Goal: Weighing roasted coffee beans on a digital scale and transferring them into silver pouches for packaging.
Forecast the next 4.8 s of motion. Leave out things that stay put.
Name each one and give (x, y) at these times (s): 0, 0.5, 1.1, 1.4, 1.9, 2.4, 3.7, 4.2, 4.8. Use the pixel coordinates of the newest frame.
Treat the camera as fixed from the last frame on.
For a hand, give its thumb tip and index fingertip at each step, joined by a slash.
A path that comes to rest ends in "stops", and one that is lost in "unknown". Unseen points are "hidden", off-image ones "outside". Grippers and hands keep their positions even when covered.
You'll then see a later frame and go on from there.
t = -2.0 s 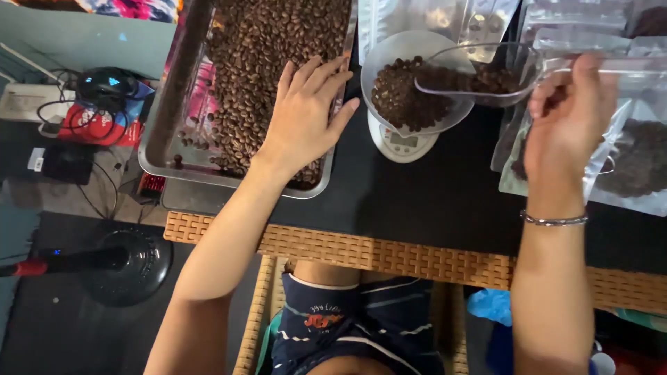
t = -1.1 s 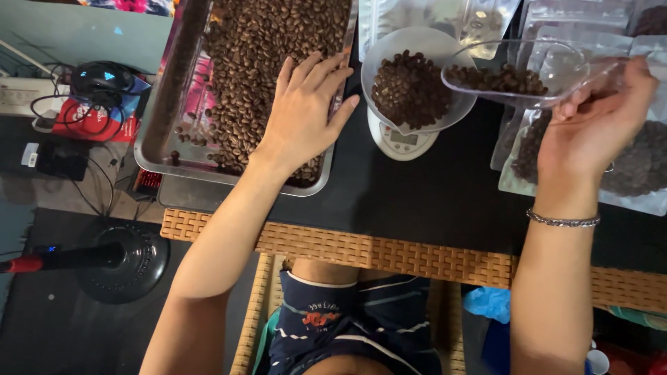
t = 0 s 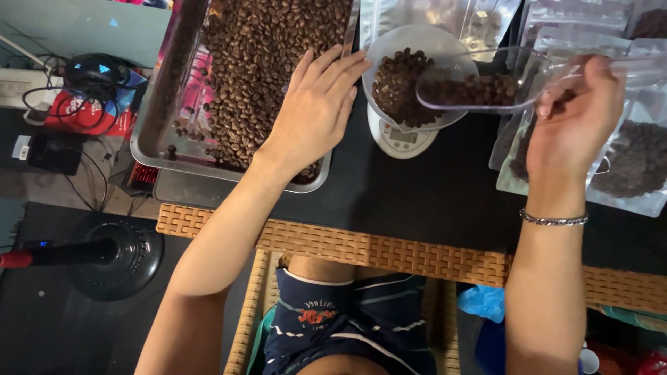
clear plastic scoop: (508, 79) (524, 79) (528, 78) (529, 77) (525, 73) (522, 77) (357, 77) (303, 67) (287, 75)
left hand: (352, 90)/(367, 62) (355, 91)/(371, 65) (357, 92)/(368, 63) (356, 93)/(368, 68) (356, 92)/(367, 69) (356, 91)/(367, 69) (339, 66)/(318, 14) (280, 42)/(274, 9) (302, 53)/(276, 14)
right hand: (589, 68)/(577, 73) (617, 75)/(588, 97) (620, 75)/(599, 91) (625, 76)/(602, 95) (614, 72)/(596, 81) (614, 72)/(595, 83) (340, 189)/(374, 128) (364, 160)/(378, 117) outside

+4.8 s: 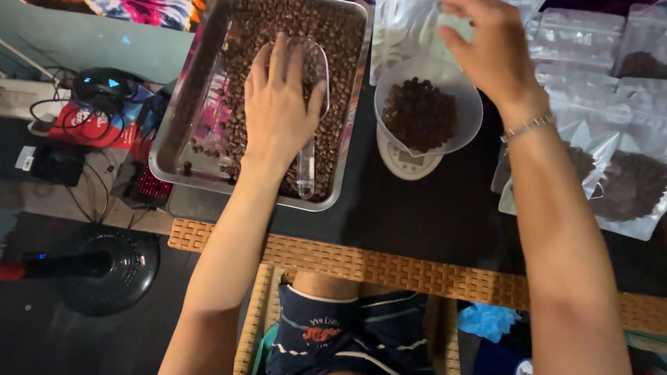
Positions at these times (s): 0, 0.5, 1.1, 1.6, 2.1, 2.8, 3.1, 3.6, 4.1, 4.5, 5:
silver zip pouch with clear front: (448, 29) (446, 19) (466, 17) (501, 99) (466, 151) (432, 200) (415, 211) (405, 247) (396, 222) (411, 217) (402, 229)
left hand: (322, 82)/(300, 46) (341, 91)/(337, 65) (351, 93)/(347, 58) (390, 127)/(401, 119) (383, 118)/(397, 114) (438, 205)/(410, 174) (442, 217)/(411, 219) (439, 231)/(419, 235) (429, 235)/(410, 236) (419, 227)/(398, 233) (453, 242)/(427, 243)
right hand: (441, 29)/(444, 8) (427, 16)/(442, 8) outside (488, 148)/(489, 159) (509, 208)/(499, 206) (456, 217)/(471, 219) (430, 235)/(447, 231) (433, 238)/(438, 239) (433, 243)/(440, 246) (462, 215)/(475, 227) (436, 233)/(443, 210)

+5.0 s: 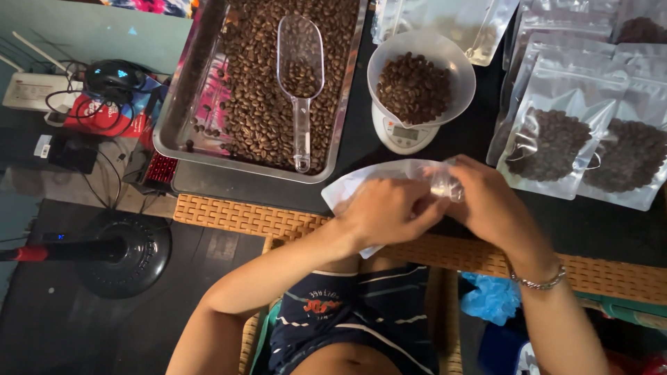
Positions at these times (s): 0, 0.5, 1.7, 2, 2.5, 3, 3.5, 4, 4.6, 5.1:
translucent plastic weighing bowl: (421, 79) (421, 79) (421, 79) (421, 79) (421, 79) (439, 60) (454, 58) (466, 56) (461, 64) (463, 68)
silver zip pouch with clear front: (388, 193) (408, 221) (393, 216) (395, 223) (399, 202) (403, 196) (404, 194) (423, 192) (416, 193) (415, 194)
left hand: (440, 208)/(417, 211) (425, 228)/(437, 176) (420, 168)/(458, 183) (423, 193)/(464, 196) (411, 154)/(456, 162) (415, 143)/(446, 157) (404, 134)/(456, 145) (413, 139)/(437, 150) (425, 151)/(433, 147) (423, 155)/(433, 145)
right hand: (426, 202)/(433, 180) (449, 242)/(428, 192) (424, 197)/(424, 198) (431, 199)/(445, 200) (459, 76)/(491, 58) (480, 85)/(465, 70) (496, 78)/(501, 55) (513, 82)/(517, 50) (511, 88)/(515, 56) (517, 92)/(524, 58)

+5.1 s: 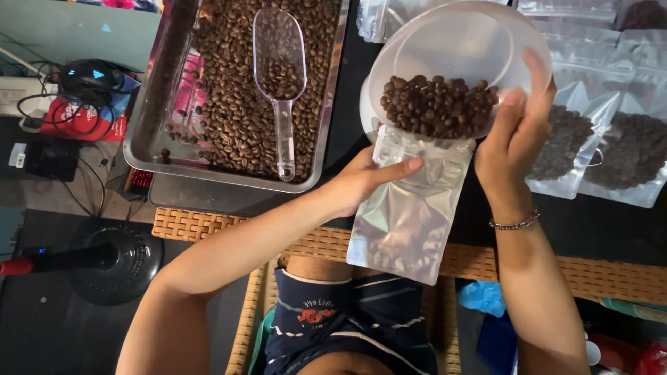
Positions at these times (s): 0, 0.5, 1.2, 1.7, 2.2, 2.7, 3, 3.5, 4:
left hand: (418, 164)/(429, 151) (419, 165)/(430, 153) (419, 165)/(430, 150) (413, 156)/(420, 140) (376, 119)/(387, 112) (376, 116)/(413, 107) (379, 120)/(417, 115) (373, 118)/(420, 124) (373, 116)/(419, 118)
right hand: (519, 94)/(527, 55) (524, 93)/(528, 55) (526, 96)/(533, 58) (529, 97)/(538, 58) (519, 98)/(536, 56) (516, 95)/(515, 51) (516, 94)/(514, 57) (526, 108)/(526, 44) (529, 106)/(536, 47)

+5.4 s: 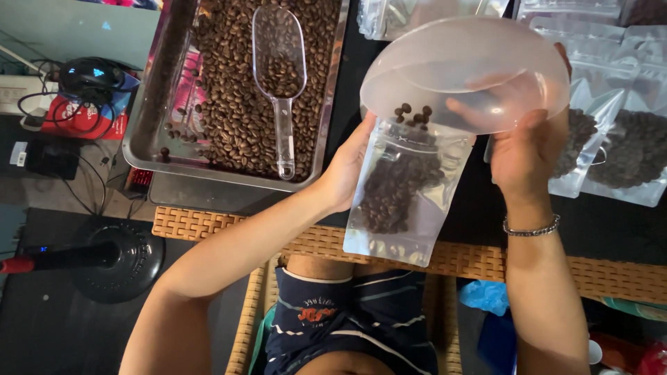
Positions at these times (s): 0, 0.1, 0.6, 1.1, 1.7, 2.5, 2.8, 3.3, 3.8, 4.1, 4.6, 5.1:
translucent plastic weighing bowl: (465, 75) (467, 75) (470, 77) (458, 98) (432, 67) (410, 72) (412, 77) stops
silver zip pouch with clear front: (406, 191) (407, 190) (406, 188) (405, 187) (410, 195) (401, 172) (402, 130) (423, 117) (427, 110) (430, 96) (429, 100) (423, 105)
left hand: (375, 114)/(427, 115) (373, 113)/(421, 112) (374, 109)/(429, 113) (374, 113)/(425, 119) (391, 131)/(405, 124) (371, 78)/(394, 88) (363, 37)/(393, 44) (416, 130)/(415, 97) (418, 136)/(416, 111) (403, 118)/(403, 103) (408, 119)/(405, 107) (393, 96)/(366, 123)
right hand: (543, 114)/(535, 57) (542, 112)/(534, 59) (537, 109)/(560, 54) (503, 116)/(548, 82) (463, 91)/(461, 59) (466, 84)/(462, 71) (520, 105)/(483, 74) (461, 104)/(468, 114) (429, 130)/(451, 88) (404, 154)/(419, 131) (405, 163)/(413, 142) (421, 139)/(468, 171)

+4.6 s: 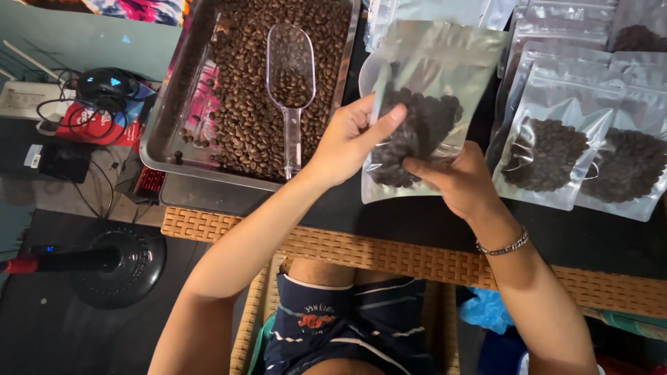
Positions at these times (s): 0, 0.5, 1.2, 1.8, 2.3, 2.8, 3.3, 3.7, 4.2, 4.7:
silver zip pouch with clear front: (429, 109) (424, 113) (418, 165) (416, 163) (411, 165) (413, 159) (413, 158) (416, 155) (418, 156) (417, 150)
left hand: (410, 124)/(407, 114) (396, 103)/(371, 128) (415, 113)/(417, 115) (416, 117)/(414, 118) (424, 124)/(418, 119) (405, 113)/(401, 115) (395, 90)/(403, 95) (398, 101)/(400, 101) (421, 113)/(413, 99) (419, 111)/(410, 115)
right hand: (406, 169)/(414, 149) (422, 145)/(465, 177) (451, 114)/(452, 124) (425, 126)/(437, 122) (419, 121)/(431, 113) (436, 108)/(438, 123) (461, 106)/(458, 140) (471, 105)/(468, 136) (431, 109)/(440, 123) (458, 103)/(448, 107)

